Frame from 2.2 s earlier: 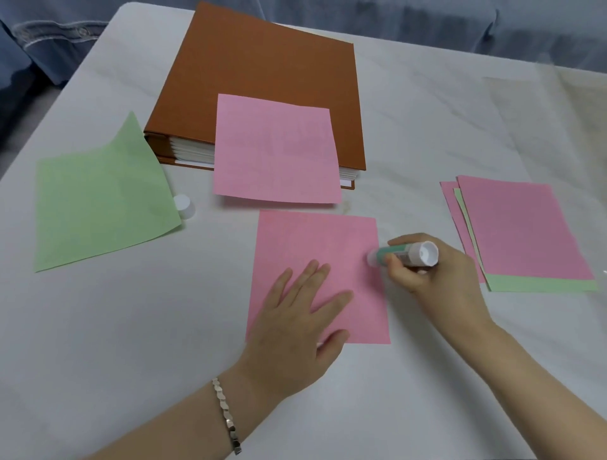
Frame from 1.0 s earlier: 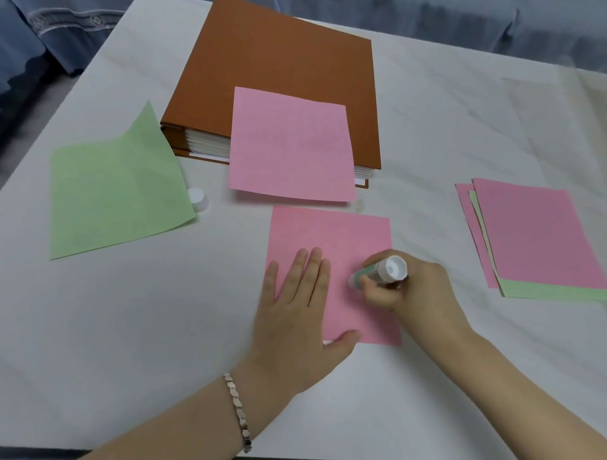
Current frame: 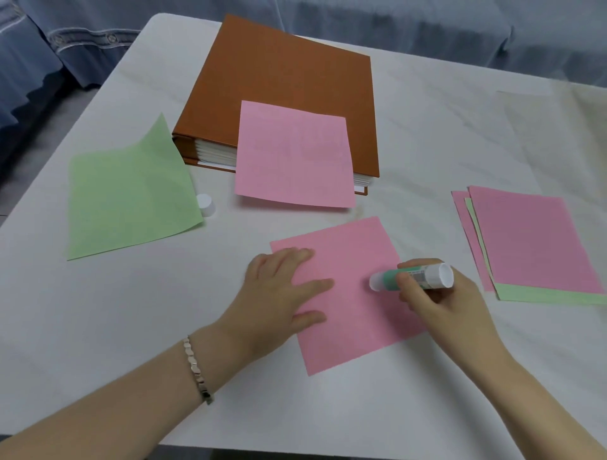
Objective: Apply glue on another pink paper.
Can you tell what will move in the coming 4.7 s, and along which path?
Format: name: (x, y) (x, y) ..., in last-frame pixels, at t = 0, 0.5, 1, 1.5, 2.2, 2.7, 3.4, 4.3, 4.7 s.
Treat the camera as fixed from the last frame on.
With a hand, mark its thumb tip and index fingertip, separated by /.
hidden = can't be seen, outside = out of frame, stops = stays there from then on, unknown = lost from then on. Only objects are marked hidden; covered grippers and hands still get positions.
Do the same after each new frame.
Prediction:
green and white glue stick: (411, 279) (355, 285) (408, 281) (359, 277) (352, 267) (414, 257) (404, 267) (409, 254) (358, 249)
pink square paper: (345, 290) (351, 287) (351, 287) (351, 287) (351, 287) (358, 298) stops
left hand: (324, 311)/(326, 283) (326, 305)/(322, 261) (326, 308)/(324, 261) (323, 312)/(311, 250) (323, 313)/(312, 250) (324, 289)/(316, 259) (325, 297)/(319, 254) (328, 300)/(322, 254) (329, 298)/(320, 248)
right hand: (391, 275)/(390, 272) (335, 290)/(348, 287) (382, 288)/(388, 288) (336, 290)/(340, 283) (333, 277)/(341, 272) (385, 262)/(393, 260) (379, 276)/(385, 274) (385, 264)/(391, 262) (337, 261)/(348, 256)

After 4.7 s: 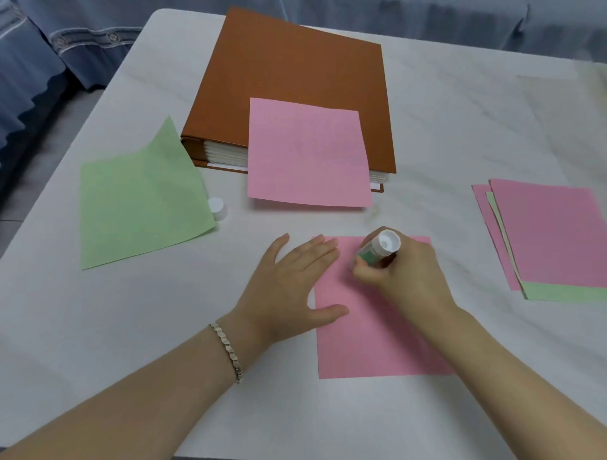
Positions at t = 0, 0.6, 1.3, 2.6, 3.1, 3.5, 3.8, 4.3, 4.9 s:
green and white glue stick: (377, 249) (418, 243) (437, 248) (374, 230) (446, 244) (388, 267) (364, 277) (375, 233) (355, 266)
left hand: (348, 302)/(337, 249) (348, 301)/(338, 246) (348, 301)/(335, 247) (345, 301)/(328, 246) (350, 300)/(334, 245) (338, 307)/(319, 258) (342, 318)/(324, 262) (341, 320)/(324, 266) (342, 322)/(317, 262)
right hand: (356, 262)/(366, 257) (391, 252)/(403, 247) (409, 256)/(416, 254) (353, 238)/(362, 232) (414, 246)/(426, 243) (364, 271)/(364, 264) (345, 281)/(342, 276) (356, 239)/(358, 235) (337, 273)/(333, 267)

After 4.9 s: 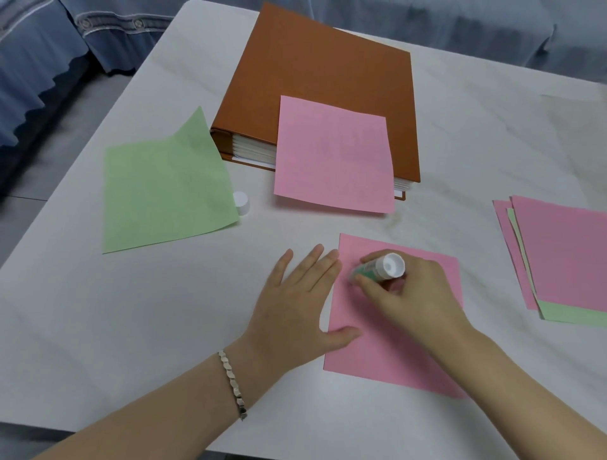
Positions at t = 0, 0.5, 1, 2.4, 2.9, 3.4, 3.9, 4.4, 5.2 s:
green and white glue stick: (377, 270) (380, 264) (370, 236) (452, 270) (397, 270) (373, 271) (388, 311) (386, 280) (401, 277)
pink square paper: (397, 312) (397, 312) (397, 312) (408, 298) (404, 286) stops
left hand: (359, 324)/(335, 263) (356, 323)/(325, 275) (355, 321)/(324, 276) (347, 303)/(342, 267) (347, 305)/(340, 263) (337, 303)/(340, 263) (337, 291)/(340, 266) stops
right hand: (358, 276)/(354, 270) (358, 268)/(357, 267) (352, 239)/(353, 237) (432, 262)/(422, 266) (375, 272)/(379, 273) (355, 276)/(353, 270) (367, 321)/(367, 320) (367, 283)/(364, 279) (379, 279)/(379, 275)

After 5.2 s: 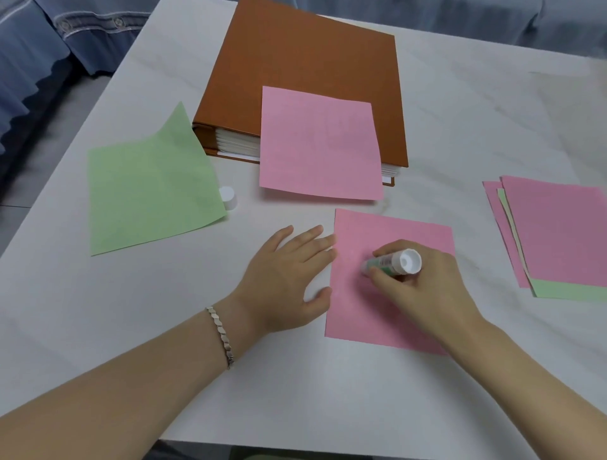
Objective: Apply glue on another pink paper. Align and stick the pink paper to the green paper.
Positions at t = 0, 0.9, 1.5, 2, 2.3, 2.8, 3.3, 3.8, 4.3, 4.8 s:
green and white glue stick: (392, 265) (384, 298) (382, 328) (399, 330) (390, 316) (443, 317) (429, 327) (486, 243) (466, 152) (454, 169)
left hand: (326, 285)/(330, 257) (327, 275)/(329, 253) (337, 291)/(329, 255) (338, 293)/(327, 255) (341, 300)/(327, 253) (343, 300)/(330, 252) (342, 300)/(332, 251) (336, 270)/(333, 258) (330, 262)/(333, 259) (333, 262)/(332, 253)
right hand: (370, 267)/(369, 263) (361, 302)/(359, 301) (357, 336)/(358, 334) (374, 335)/(374, 334) (366, 322)/(369, 323) (417, 321)/(417, 324) (399, 332)/(405, 333) (478, 231)/(466, 229) (447, 163)/(468, 135) (429, 190)/(459, 161)

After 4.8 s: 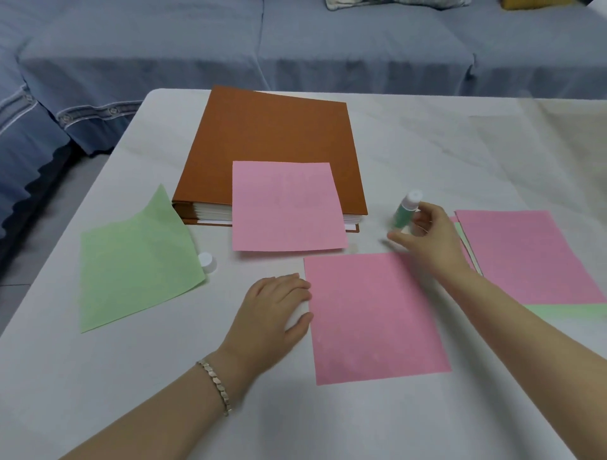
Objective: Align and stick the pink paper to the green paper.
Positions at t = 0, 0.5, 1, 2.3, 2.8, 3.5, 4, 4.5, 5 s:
pink square paper: (525, 256) (517, 254) (511, 261) (562, 266) (397, 289) (386, 316) (393, 320) (374, 332) (371, 333)
left hand: (308, 311)/(308, 301) (315, 301)/(314, 297) (424, 299)/(438, 300) (468, 235)/(465, 255) (342, 284)/(360, 285) (305, 297)/(307, 273) (310, 341)/(305, 317) (295, 336)/(298, 303) (302, 341)/(298, 303)
right hand: (388, 232)/(411, 204) (471, 290)/(490, 292) (495, 291)/(487, 299) (582, 274)/(588, 279) (464, 262)/(457, 267) (441, 309)/(437, 302) (437, 313)/(427, 311) (418, 324)/(412, 319) (413, 322)/(409, 318)

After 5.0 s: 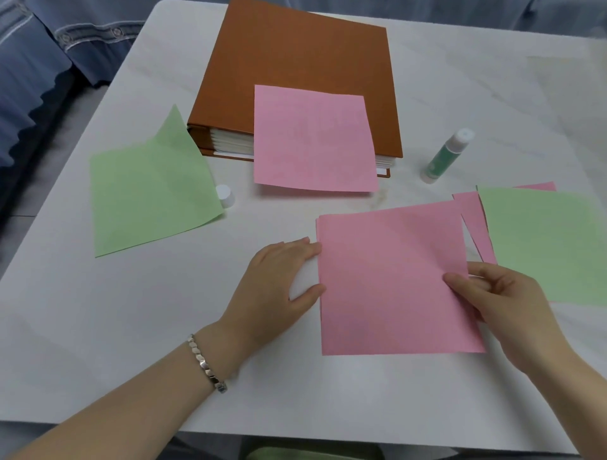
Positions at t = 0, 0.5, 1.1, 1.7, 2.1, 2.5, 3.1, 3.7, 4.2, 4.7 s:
pink square paper: (396, 280) (393, 275) (394, 277) (398, 278) (396, 279) (394, 280) (391, 280) (387, 280) (384, 277) (381, 279)
left hand: (322, 282)/(319, 245) (323, 282)/(322, 258) (328, 286)/(321, 261) (327, 285)/(321, 259) (327, 285)/(321, 258) (327, 287)/(321, 260) (327, 286)/(318, 265) (357, 265)/(336, 240) (359, 260)/(343, 230) (345, 255)/(339, 224)
right hand: (442, 272)/(440, 267) (438, 267)/(437, 262) (440, 271)/(437, 264) (443, 272)/(441, 266) (440, 275)/(438, 270) (438, 275)/(438, 272) (435, 274)/(433, 272) (435, 274)/(432, 264) (438, 282)/(440, 249) (366, 249)/(359, 223)

